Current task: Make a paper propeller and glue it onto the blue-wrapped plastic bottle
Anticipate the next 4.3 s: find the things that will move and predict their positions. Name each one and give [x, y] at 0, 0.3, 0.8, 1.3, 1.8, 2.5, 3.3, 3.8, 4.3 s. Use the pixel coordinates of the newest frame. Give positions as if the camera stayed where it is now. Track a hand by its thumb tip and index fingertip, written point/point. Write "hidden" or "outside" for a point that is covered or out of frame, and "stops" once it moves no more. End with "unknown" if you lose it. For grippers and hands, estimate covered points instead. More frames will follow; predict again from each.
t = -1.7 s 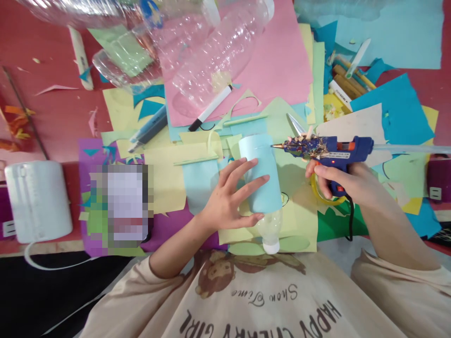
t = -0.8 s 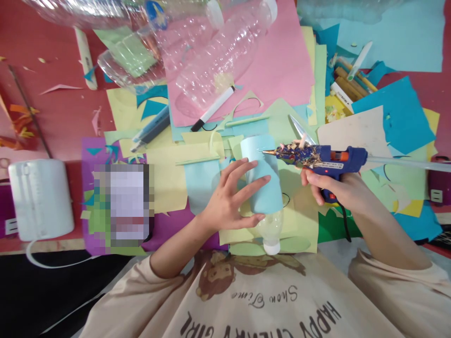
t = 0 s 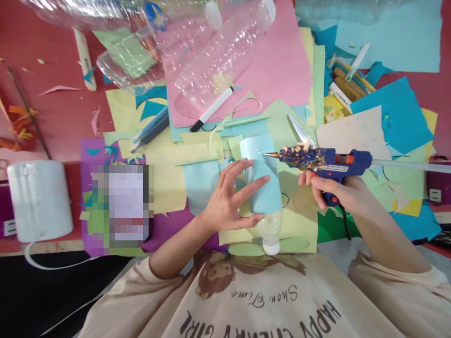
blue hot glue gun: [329, 164] [322, 166] [331, 164] [362, 151] [385, 153] [391, 153] stops
blue-wrapped plastic bottle: [264, 189] [265, 189] [265, 188] [265, 190] [269, 182] [266, 179] [266, 176] stops
green paper propeller: [233, 146] [233, 146] [233, 146] [233, 146] [233, 146] [251, 158] [273, 172] [307, 135] [283, 128]
left hand: [264, 216]/[270, 179] [264, 216]/[271, 179] [264, 217]/[271, 180] [265, 217]/[271, 180] [267, 211]/[268, 170] [231, 150]/[233, 148] [255, 163]/[247, 154] [264, 194]/[274, 176] [265, 193]/[274, 175]
right hand: [309, 176]/[303, 187] [299, 177]/[304, 191] [312, 176]/[314, 187] [350, 160]/[351, 167] [391, 165]/[407, 177] [273, 209]/[264, 191] [267, 199]/[277, 167] [317, 131]/[309, 125] [281, 112]/[277, 128]

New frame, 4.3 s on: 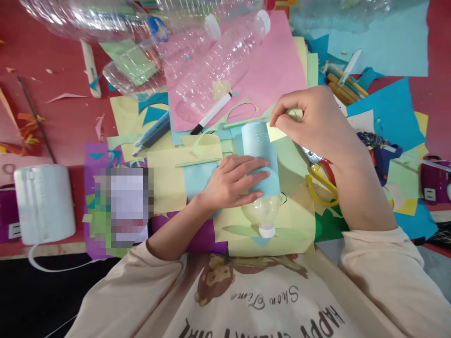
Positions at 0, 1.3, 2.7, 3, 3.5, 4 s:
green paper propeller: [278, 131] [268, 128] [266, 128] [255, 131] stops
right hand: [276, 116]/[273, 131] [267, 130]/[265, 110] [257, 145]/[257, 128] [270, 134]/[264, 110] [261, 144]/[251, 115] [261, 145]/[252, 109]

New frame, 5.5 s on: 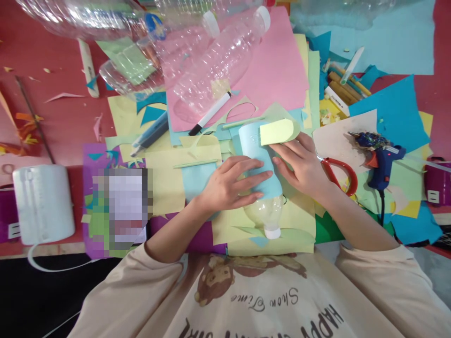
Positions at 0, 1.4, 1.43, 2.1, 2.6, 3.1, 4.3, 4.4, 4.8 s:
green paper propeller: [273, 132] [266, 132] stops
left hand: [261, 194]/[269, 175] [261, 191]/[267, 168] [259, 187]/[264, 163] [262, 167]/[272, 136] [260, 171]/[267, 142] [259, 170]/[267, 141] stops
right hand: [275, 159]/[261, 145] [267, 169]/[257, 146] [269, 168]/[260, 147] [269, 169]/[263, 142] [269, 168]/[260, 136] [268, 167]/[260, 134] [266, 172]/[261, 135] stops

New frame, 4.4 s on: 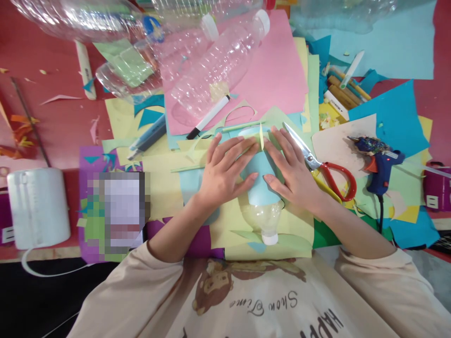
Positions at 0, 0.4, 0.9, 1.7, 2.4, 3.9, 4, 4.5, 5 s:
green paper propeller: [261, 137] [263, 137] [252, 141] [270, 138] [253, 138] [256, 137] [256, 137] [266, 137] [293, 89]
left hand: [257, 173]/[264, 147] [258, 173]/[265, 149] [256, 174]/[256, 151] [256, 174]/[262, 141] [254, 174]/[258, 138] [258, 174]/[255, 136] [257, 174]/[259, 140] [253, 171]/[262, 141] [229, 148]/[238, 142]
right hand: [264, 177]/[259, 140] [264, 177]/[259, 142] [264, 175]/[257, 141] [262, 178]/[261, 145] [261, 177]/[255, 138] [263, 176]/[260, 136] [264, 177]/[260, 138] [264, 187]/[259, 173] [260, 204]/[253, 161]

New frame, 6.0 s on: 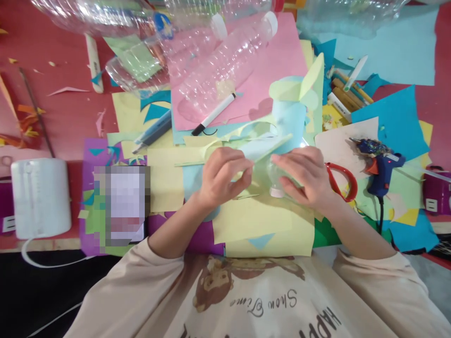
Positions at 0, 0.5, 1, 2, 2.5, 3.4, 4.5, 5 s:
blue hot glue gun: [383, 160] [383, 160] [383, 160] [383, 160] [383, 160] [383, 160] [389, 158] [423, 160]
blue-wrapped plastic bottle: [289, 136] [287, 101] stops
light blue paper wing with green edge: [262, 148] [264, 156] [268, 187] [281, 178] [303, 171] [269, 190] [260, 188] [261, 186]
thin curved green paper scrap: [250, 128] [247, 134] [250, 192] [264, 153] [181, 129] hidden hidden hidden
left hand: [248, 168]/[256, 166] [259, 182]/[260, 161] [247, 187]/[262, 185] [250, 163]/[266, 161] [179, 120]/[183, 130] [273, 185]/[253, 194] [263, 168]/[240, 181] [266, 170]/[242, 180]
right hand: [281, 176]/[272, 155] [278, 181]/[269, 169] [289, 174]/[282, 170] [301, 156]/[295, 158] [323, 146]/[315, 146] [282, 174]/[273, 171] [371, 173]/[383, 169] [392, 168]/[405, 171]

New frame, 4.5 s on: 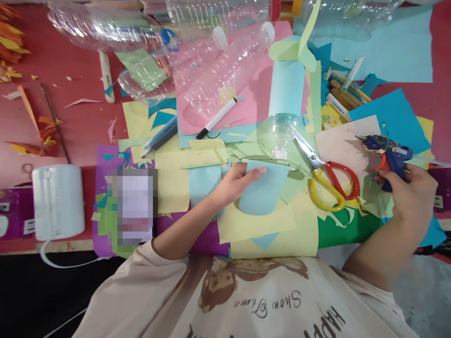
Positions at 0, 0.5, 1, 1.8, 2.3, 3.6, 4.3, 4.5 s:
blue hot glue gun: [391, 155] [425, 156] [337, 181] [315, 185] [314, 183] [320, 180] [324, 179] [326, 179]
light blue paper wing with green edge: [263, 187] [264, 185] [265, 168] [267, 168] [267, 169] [266, 171] stops
left hand: [265, 168]/[244, 181] [268, 170]/[245, 180] [263, 170]/[270, 162] [257, 176]/[275, 161] [256, 177]/[275, 162] [259, 176]/[276, 162] stops
right hand: [374, 170]/[386, 166] [394, 165]/[407, 167] [315, 195]/[311, 189] [295, 201]/[296, 207] [294, 200]/[297, 205] [302, 198]/[306, 203] [306, 198]/[309, 201] [307, 198]/[311, 202]

